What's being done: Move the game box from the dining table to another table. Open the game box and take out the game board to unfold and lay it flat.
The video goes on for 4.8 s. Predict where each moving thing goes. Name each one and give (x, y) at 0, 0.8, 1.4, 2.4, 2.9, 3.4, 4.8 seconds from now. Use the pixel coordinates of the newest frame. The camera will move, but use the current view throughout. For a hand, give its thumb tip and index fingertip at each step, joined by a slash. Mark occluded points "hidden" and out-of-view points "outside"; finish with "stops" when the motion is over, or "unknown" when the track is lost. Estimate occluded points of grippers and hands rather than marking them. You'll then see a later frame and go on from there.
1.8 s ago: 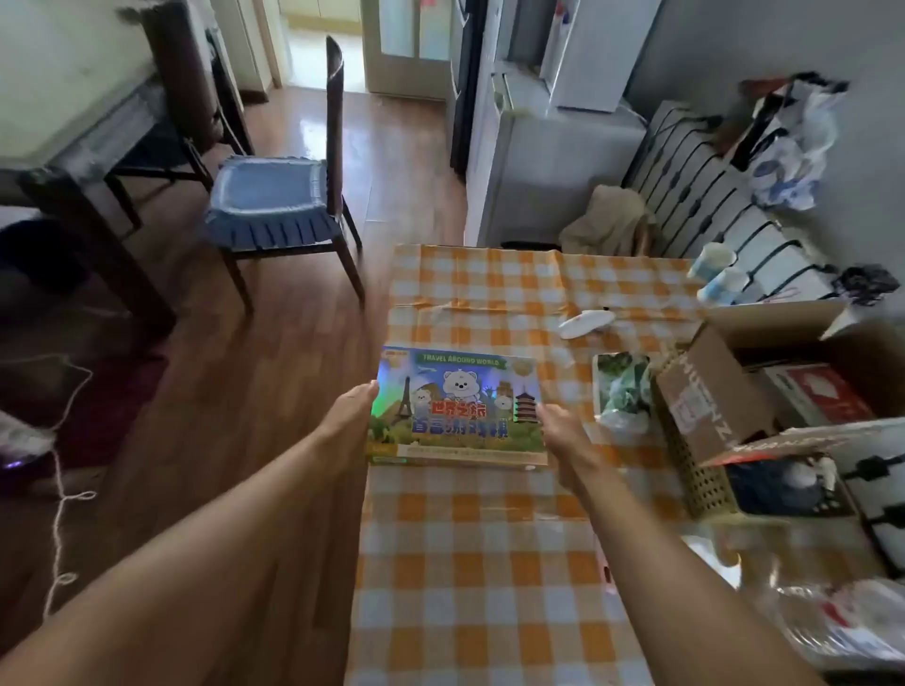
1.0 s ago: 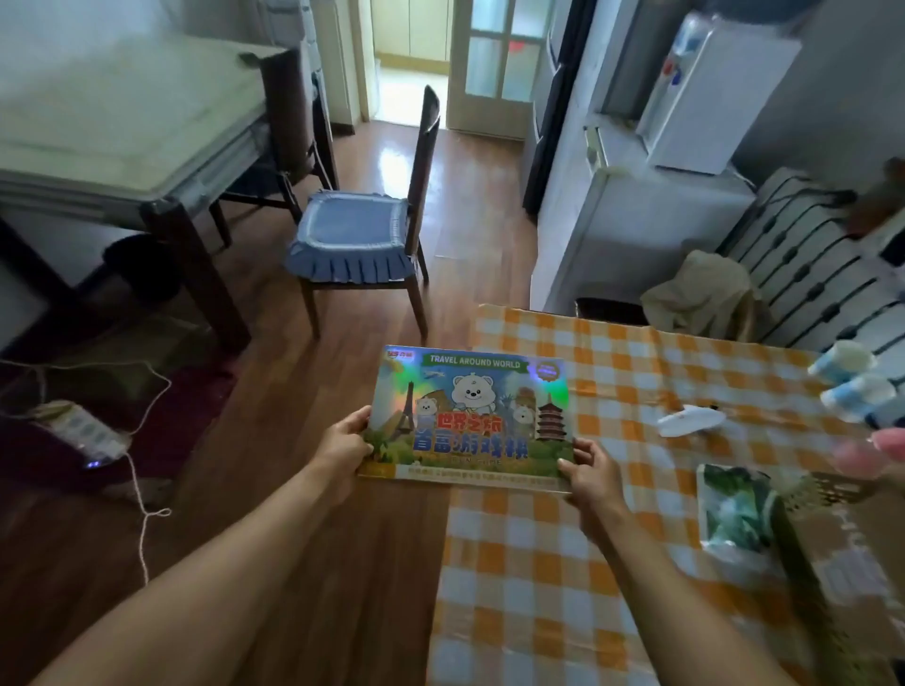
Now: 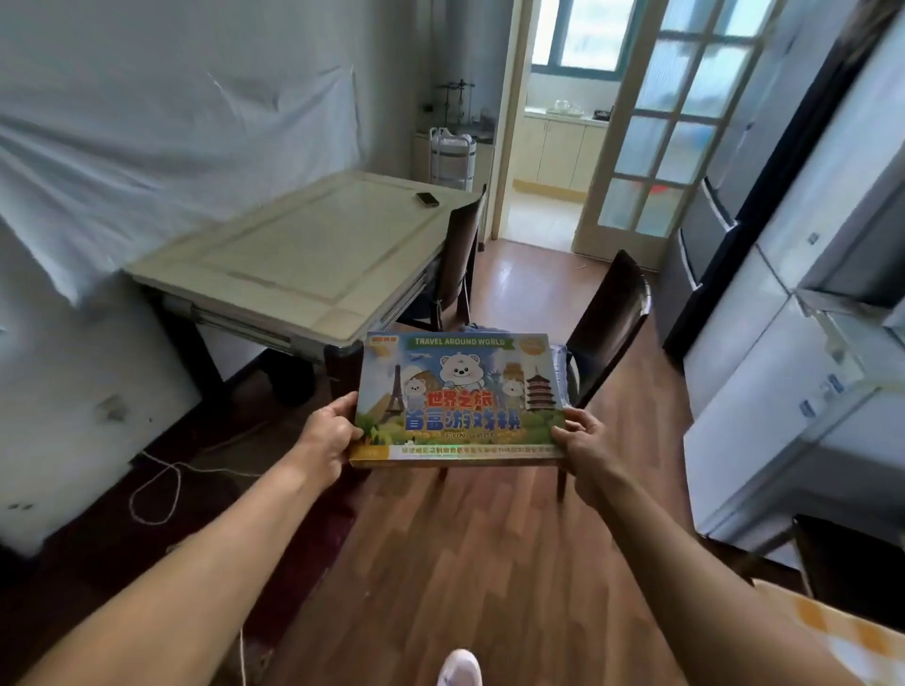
colorful game box: (457, 399) (388, 239) (341, 210) (317, 247) (329, 245) stops
left hand: (358, 437)/(358, 394) (335, 268)/(334, 250) (307, 237)/(296, 226) (297, 268)/(285, 268) (310, 265)/(297, 267) (309, 267)/(299, 263) (317, 253)/(304, 250)
right hand: (551, 427)/(550, 412) (442, 244)/(440, 239) (384, 205)/(382, 203) (349, 240)/(342, 236) (358, 238)/(355, 238) (355, 236)/(360, 237) (339, 231)/(333, 229)

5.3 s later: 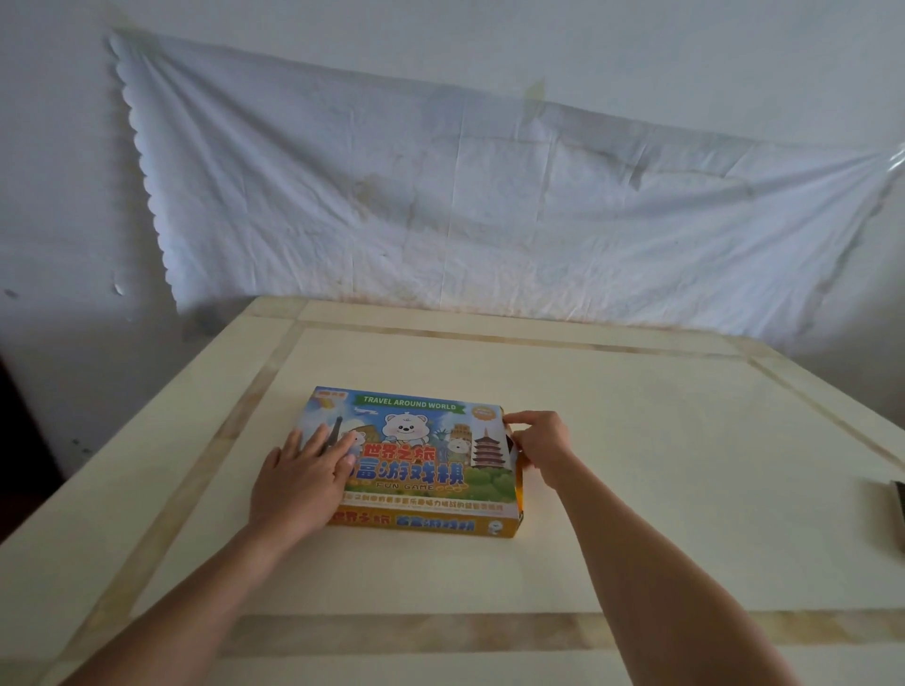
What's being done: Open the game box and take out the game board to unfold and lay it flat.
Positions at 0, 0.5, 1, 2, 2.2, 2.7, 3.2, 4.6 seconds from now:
colorful game box: (409, 457) (410, 457) (407, 459) (356, 440) (353, 442) (353, 427) (290, 403) (262, 366)
white plastic tray: hidden hidden hidden (508, 458) (502, 459) (511, 445) (491, 446) (467, 465)
stack of blue-and-white cards: hidden hidden hidden hidden hidden hidden (444, 436) (428, 464)
stack of yellow cards: hidden hidden hidden hidden hidden hidden (445, 391) (434, 418)
left hand: (349, 450)/(352, 422) (349, 450)/(352, 422) (347, 450)/(352, 423) (249, 420)/(254, 422) (260, 433)/(256, 437) (304, 429)/(300, 435) (244, 410)/(239, 416) (210, 380)/(210, 382)
right hand: (525, 439)/(503, 424) (515, 445)/(495, 438) (528, 471)/(518, 465) (539, 467)/(526, 463) (523, 473)/(520, 463) (538, 467)/(542, 452) (569, 476)/(571, 460) (556, 485)/(556, 469)

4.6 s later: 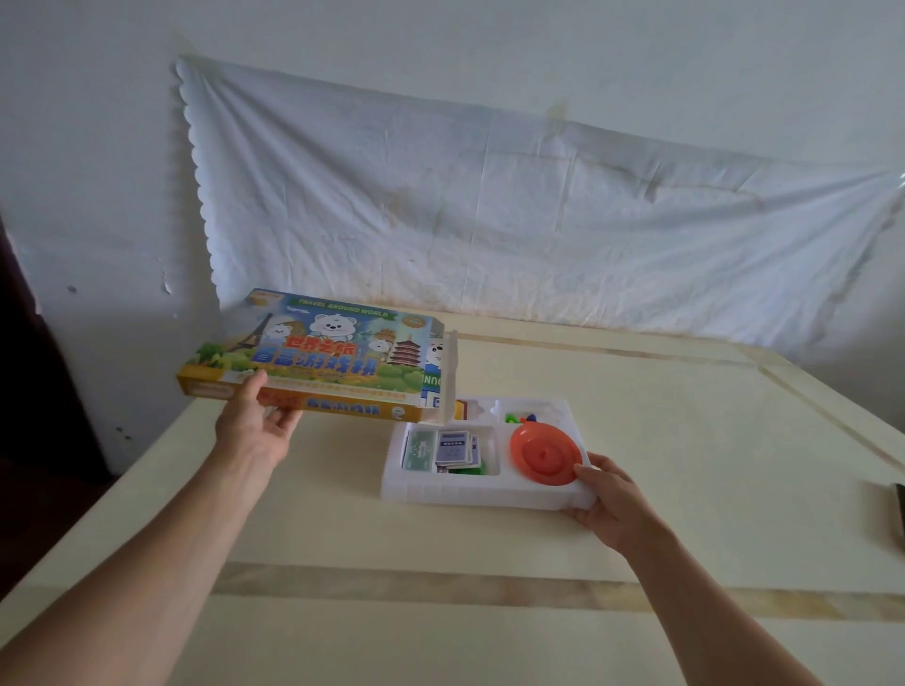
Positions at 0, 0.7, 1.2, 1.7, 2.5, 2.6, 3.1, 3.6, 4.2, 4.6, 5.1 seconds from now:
colorful game box: (321, 355) (393, 371) (405, 360) (355, 346) (420, 320) (421, 325) (429, 320) stops
white plastic tray: (489, 453) (458, 474) (458, 474) (458, 474) (458, 474) (458, 474) (456, 468) (454, 447) (445, 416) stops
folding game board: (434, 368) (495, 387) (517, 376) (592, 332) (491, 328) (491, 338) (520, 364) (508, 380) (497, 365) (464, 362) (445, 490)
stack of blue-and-white cards: (457, 448) (419, 461) (419, 461) (419, 461) (419, 461) (419, 461) (419, 461) (417, 444) (412, 415) stops
stack of yellow cards: (460, 410) hidden hidden (405, 421) (405, 421) (405, 421) (405, 421) (403, 405) (401, 381) stops
left hand: (273, 367)/(270, 369) (350, 396)/(347, 393) (360, 394)/(359, 387) (319, 375)/(315, 371) (391, 347)/(376, 350) (392, 357)/(376, 362) (371, 385)/(377, 386) (371, 408)/(390, 396) (371, 381)/(388, 373) (408, 378)/(404, 351) (342, 469)/(362, 416)
right hand: (571, 470)/(572, 456) (551, 418)/(544, 406) (524, 416)/(520, 410) (631, 388)/(639, 384) (542, 356)/(543, 350) (540, 362)/(539, 357) (559, 403)/(564, 402) (549, 418)/(553, 418) (533, 395)/(536, 393) (521, 396)/(520, 394) (520, 505)/(550, 464)

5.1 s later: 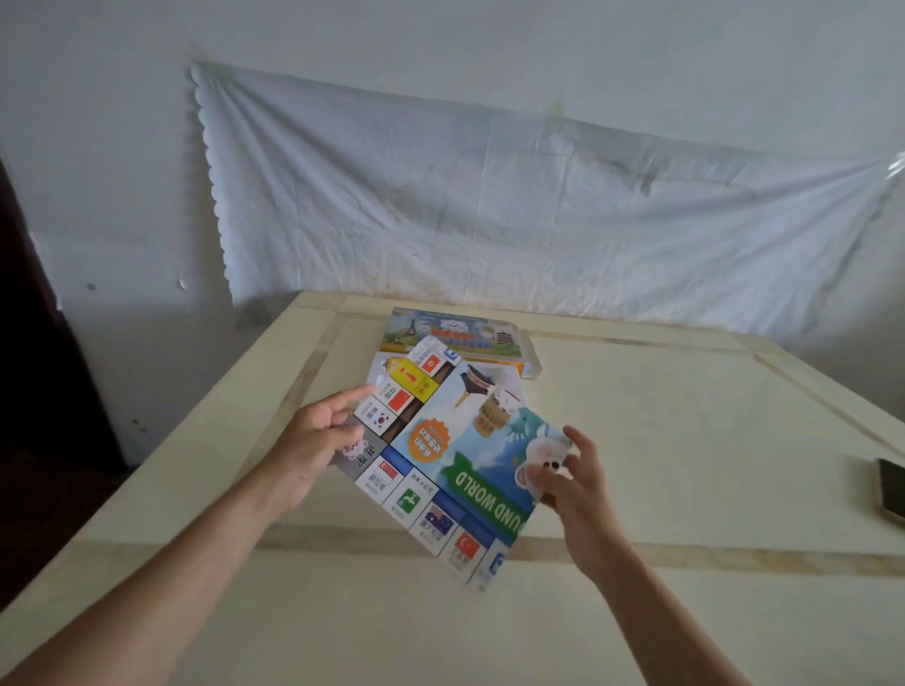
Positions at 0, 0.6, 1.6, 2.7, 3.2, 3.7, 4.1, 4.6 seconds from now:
folding game board: (452, 455) (453, 506) (522, 401) (464, 479) (452, 472) (455, 478) stops
left hand: (359, 437)/(376, 390) (399, 411)/(432, 391) (389, 447)/(387, 434) (311, 480)/(324, 456) (301, 471)/(306, 435) (298, 468)/(305, 436) (299, 469)/(298, 435) (299, 474)/(296, 442)
right hand: (521, 467)/(548, 432) (517, 482)/(520, 452) (586, 437)/(590, 431) (590, 501)/(607, 500) (601, 513)/(602, 498) (574, 509)/(607, 504) (574, 514)/(608, 506) (572, 513)/(604, 498)

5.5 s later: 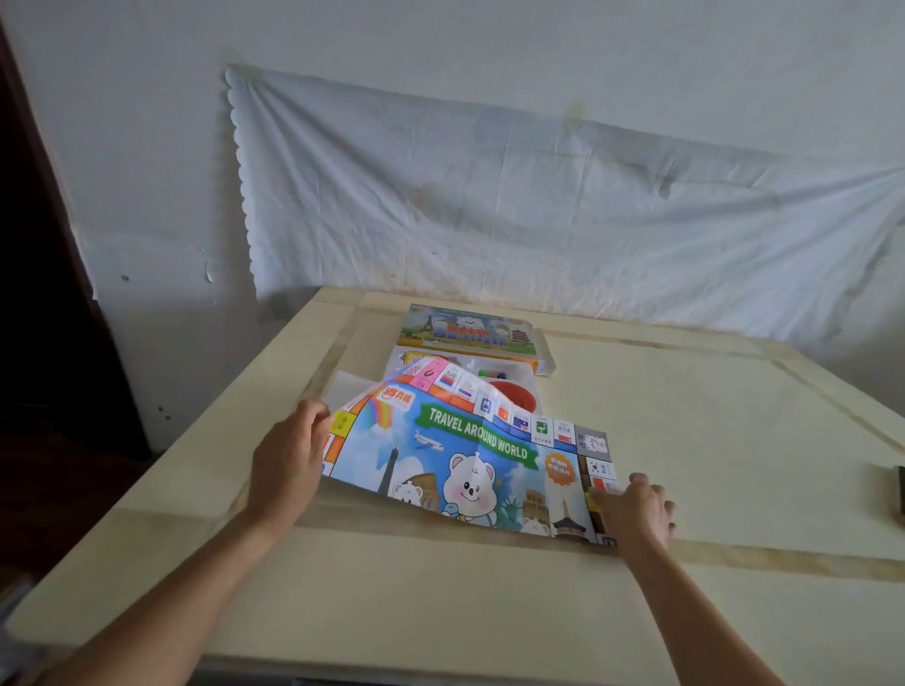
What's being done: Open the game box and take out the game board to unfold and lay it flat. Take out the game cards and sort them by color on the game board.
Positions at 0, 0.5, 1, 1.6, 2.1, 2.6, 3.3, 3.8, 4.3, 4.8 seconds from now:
folding game board: (468, 460) (485, 331) (482, 363) (471, 524) (465, 568) (470, 563) (470, 500) (465, 484) (465, 485) (460, 454)
left hand: (321, 415)/(321, 420) (295, 300)/(288, 301) (295, 252)/(288, 251) (352, 441)/(344, 403) (419, 501)/(418, 454) (415, 477)/(405, 433) (418, 425)/(409, 391) (423, 422)/(412, 390) (422, 420)/(410, 392) (415, 371)/(418, 356)
right hand: (597, 490)/(631, 484) (639, 405)/(633, 407) (668, 321)/(662, 329) (617, 492)/(622, 459) (515, 495)/(518, 458) (504, 480)/(507, 449) (498, 425)/(501, 404) (499, 426)/(499, 402) (495, 445)/(491, 428) (489, 381)/(489, 369)

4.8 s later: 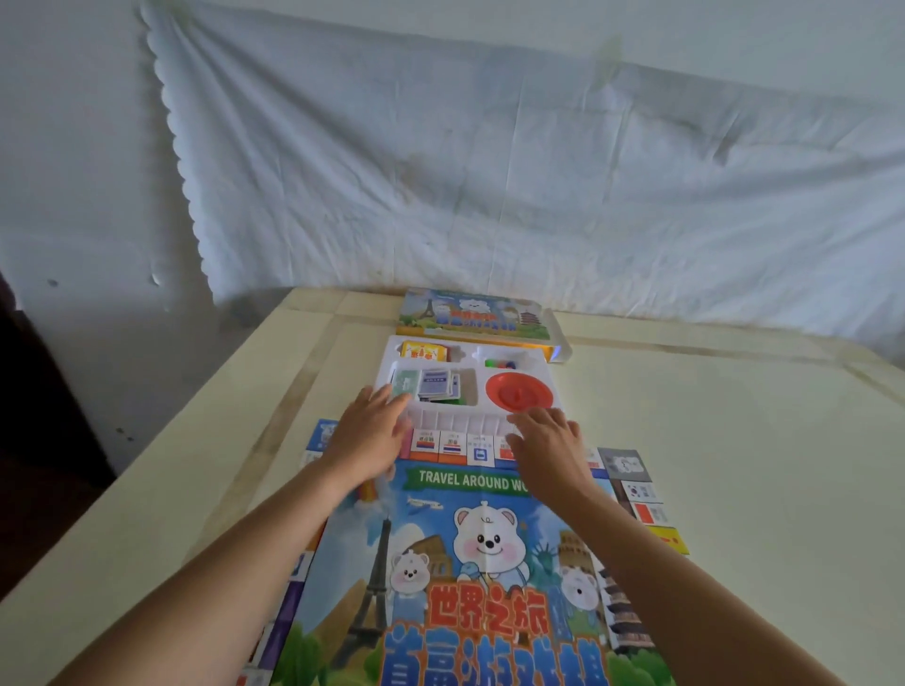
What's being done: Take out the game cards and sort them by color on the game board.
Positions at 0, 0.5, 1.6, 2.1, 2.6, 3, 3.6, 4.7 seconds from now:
stack of blue-and-white cards: (440, 385) (433, 387) (453, 367) (384, 369) (388, 377) (390, 377) (390, 378) hidden
stack of yellow cards: (424, 351) (424, 351) (424, 351) (424, 351) (424, 351) (414, 350) (445, 299) hidden
left hand: (406, 416)/(409, 391) (414, 395)/(417, 397) (411, 398)/(415, 402) (387, 355)/(393, 347) (384, 360)/(386, 361) (384, 362)/(385, 360) (385, 362)/(386, 358) (426, 561)/(458, 556)
right hand: (508, 430)/(507, 410) (442, 378)/(455, 349) (459, 363)/(462, 357) (427, 339)/(423, 335) (434, 346)/(436, 344) (423, 348)/(428, 347) (440, 309)/(448, 308) (479, 652)/(455, 589)

